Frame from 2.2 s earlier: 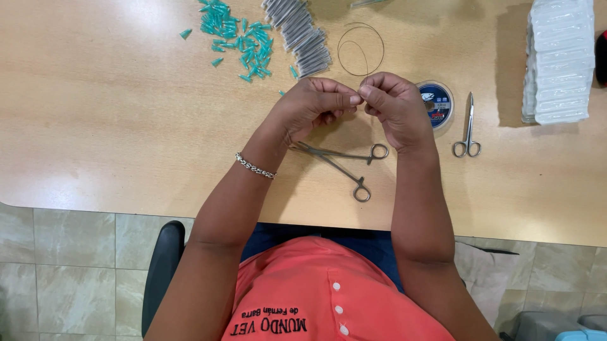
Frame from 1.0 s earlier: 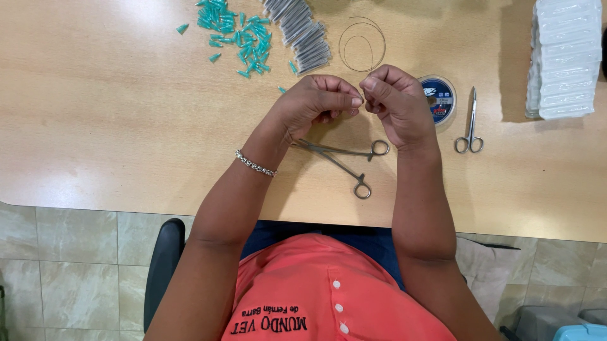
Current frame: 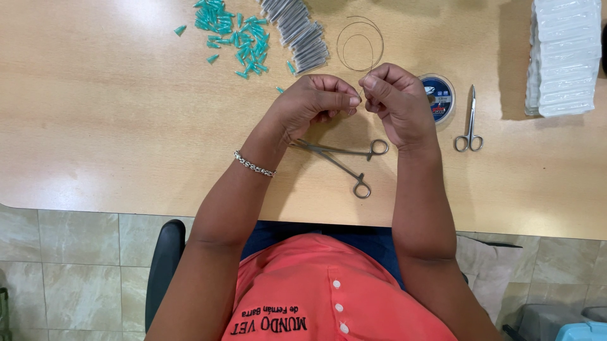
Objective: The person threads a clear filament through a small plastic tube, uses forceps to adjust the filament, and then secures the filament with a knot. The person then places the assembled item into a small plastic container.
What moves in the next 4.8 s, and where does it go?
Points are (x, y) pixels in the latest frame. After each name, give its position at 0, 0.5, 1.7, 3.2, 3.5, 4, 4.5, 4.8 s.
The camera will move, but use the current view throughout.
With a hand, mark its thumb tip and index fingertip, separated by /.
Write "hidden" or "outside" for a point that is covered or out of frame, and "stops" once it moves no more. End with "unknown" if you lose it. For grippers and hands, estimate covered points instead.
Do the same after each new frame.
thin dark filament: (360, 45) (359, 49) (357, 51) (349, 49) stops
metal forceps: (337, 159) (337, 159) (337, 160) (367, 125) stops
left hand: (357, 104)/(356, 98) (358, 101)/(356, 97) (344, 89)/(344, 83) (363, 97)/(363, 86) (362, 101)/(364, 91) (358, 99)/(362, 88) stops
right hand: (365, 80)/(367, 82) (362, 86)/(360, 88) (366, 189)/(371, 149) (406, 188)/(341, 165) (408, 182)/(343, 164) (405, 175)/(349, 169) (376, 172)/(353, 178) (359, 168)/(360, 184)

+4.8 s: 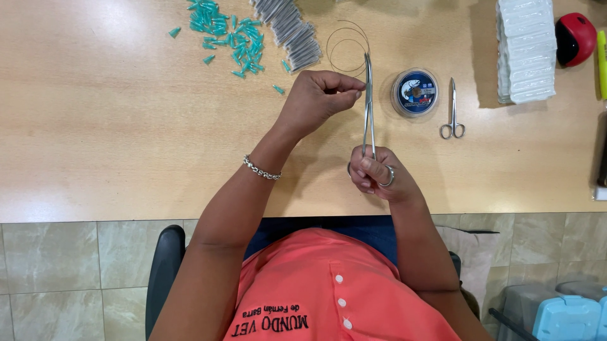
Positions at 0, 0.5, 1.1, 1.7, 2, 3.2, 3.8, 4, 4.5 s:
thin dark filament: (347, 48) (348, 46) (366, 60) (377, 75) stops
left hand: (357, 97)/(362, 86) (352, 81)/(357, 74) (354, 84)/(359, 83) (356, 92)/(360, 85) (353, 91)/(359, 84) stops
right hand: (363, 159)/(362, 175) (403, 167)/(346, 168) (409, 157)/(352, 168) (411, 153)/(348, 164) (404, 152)/(352, 167) (397, 153)/(358, 171) stops

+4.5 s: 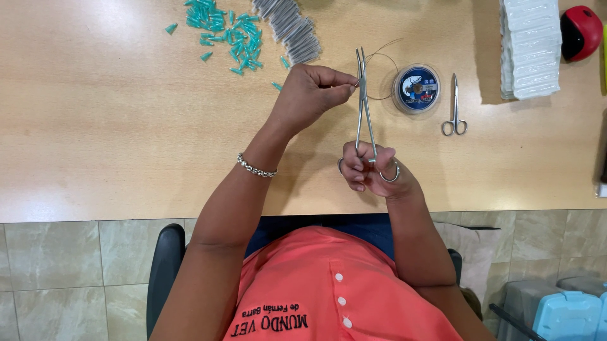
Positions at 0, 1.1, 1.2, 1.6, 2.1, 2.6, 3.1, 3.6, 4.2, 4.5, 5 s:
thin dark filament: (381, 74) (369, 67) (370, 66) (373, 70) (357, 76) (367, 73) (368, 64) (364, 71) (361, 87) (362, 85) (358, 83)
metal forceps: (364, 112) (345, 155) (341, 153) (337, 148) stops
left hand: (349, 89)/(357, 80) (333, 69)/(340, 57) (332, 67)/(339, 59) (345, 77)/(348, 76) (345, 84)/(349, 85) (343, 92)/(348, 89) (346, 89)/(350, 89) (350, 88)/(350, 89) (352, 90)/(351, 90) (353, 88)/(356, 88) (354, 83)/(359, 66)
right hand: (395, 150)/(357, 168) (361, 189)/(366, 150) (362, 185)/(363, 145) (365, 128)/(363, 110) (353, 71)/(354, 78) (366, 69)/(363, 74) (358, 75)/(356, 84) (364, 69)/(361, 75) (363, 73)/(359, 68) (367, 68)/(366, 70) (362, 80)/(360, 82)

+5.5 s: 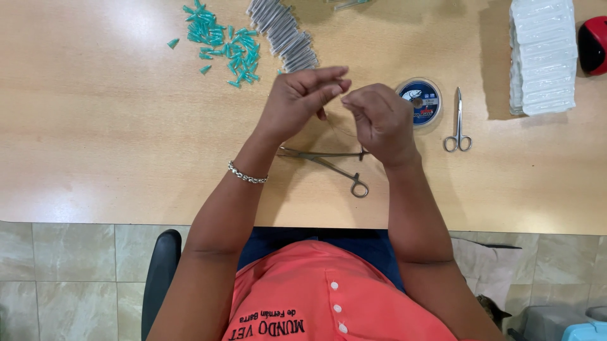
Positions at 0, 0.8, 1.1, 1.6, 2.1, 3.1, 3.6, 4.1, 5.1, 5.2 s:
thin dark filament: (341, 97) (349, 94) (354, 96) (349, 89) (345, 82) (332, 72) (341, 110) (341, 103) (339, 96) (339, 96)
left hand: (340, 92)/(345, 70) (344, 105)/(350, 83) (346, 107)/(357, 91) (340, 98)/(349, 84) (342, 92)/(348, 77) (336, 86)/(338, 68) (338, 116)/(330, 91) (339, 105)/(337, 84) (337, 100)/(327, 76) (339, 98)/(326, 75)
right hand: (346, 98)/(344, 101) (358, 90)/(356, 93) (360, 93)/(353, 97) (353, 89)/(350, 93) (354, 83)/(351, 85) (352, 94)/(348, 97) (336, 123)/(332, 103) (347, 95)/(348, 99) (339, 103)/(333, 89) (337, 102)/(333, 88)

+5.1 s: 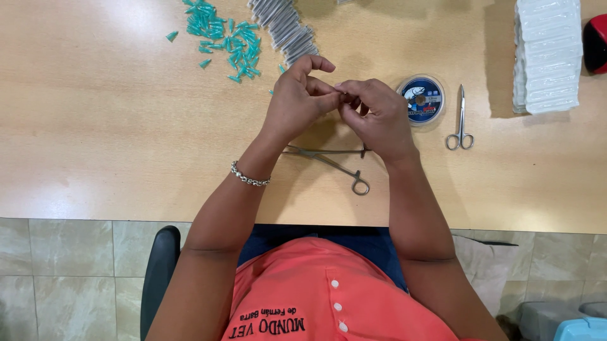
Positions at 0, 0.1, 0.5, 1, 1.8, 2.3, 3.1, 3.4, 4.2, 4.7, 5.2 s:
thin dark filament: (342, 94) (343, 94) (339, 92) (343, 94) (359, 103) (358, 104) (350, 97) (350, 94) (351, 92) (350, 95) (356, 90)
small clear plastic tube: hidden hidden (322, 111) (322, 111) (334, 99) (337, 99) (341, 97) (343, 93) stops
left hand: (340, 97)/(331, 73) (342, 95)/(330, 72) (335, 93)/(325, 68) (339, 95)/(328, 72) (320, 93)/(321, 96) (326, 95)/(325, 96) (331, 93)/(331, 94) (336, 91)/(334, 92) (338, 89)/(335, 89) (338, 90)/(339, 90) (337, 92)/(352, 90)
right hand: (342, 101)/(337, 86) (341, 99)/(336, 86) (340, 96)/(343, 90) (347, 94)/(346, 92) (355, 98)/(352, 100) (354, 97)/(352, 100) (353, 95)/(351, 96) (353, 92)/(353, 91) (352, 93)/(355, 87) (345, 103)/(350, 85) (362, 89)/(363, 68)

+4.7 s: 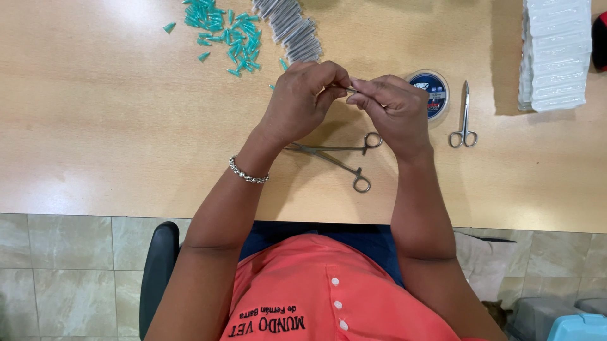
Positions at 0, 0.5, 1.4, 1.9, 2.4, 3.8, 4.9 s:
thin dark filament: (353, 90) (359, 85) (352, 93) (354, 88) (362, 78) hidden hidden
small clear plastic tube: (346, 89) (348, 87) (349, 93) (352, 89) (354, 82) hidden (294, 14)
left hand: (341, 85)/(342, 85) (340, 88)/(355, 85) (349, 100)/(347, 99) (349, 89)/(359, 94) (346, 85)/(357, 87) (308, 9)/outside (348, 82)/(341, 82)
right hand: (347, 99)/(353, 80) (365, 84)/(367, 63) (350, 101)/(356, 87) (354, 92)/(360, 81) (355, 79)/(368, 72) (426, 53)/(422, 51) (364, 75)/(360, 76)

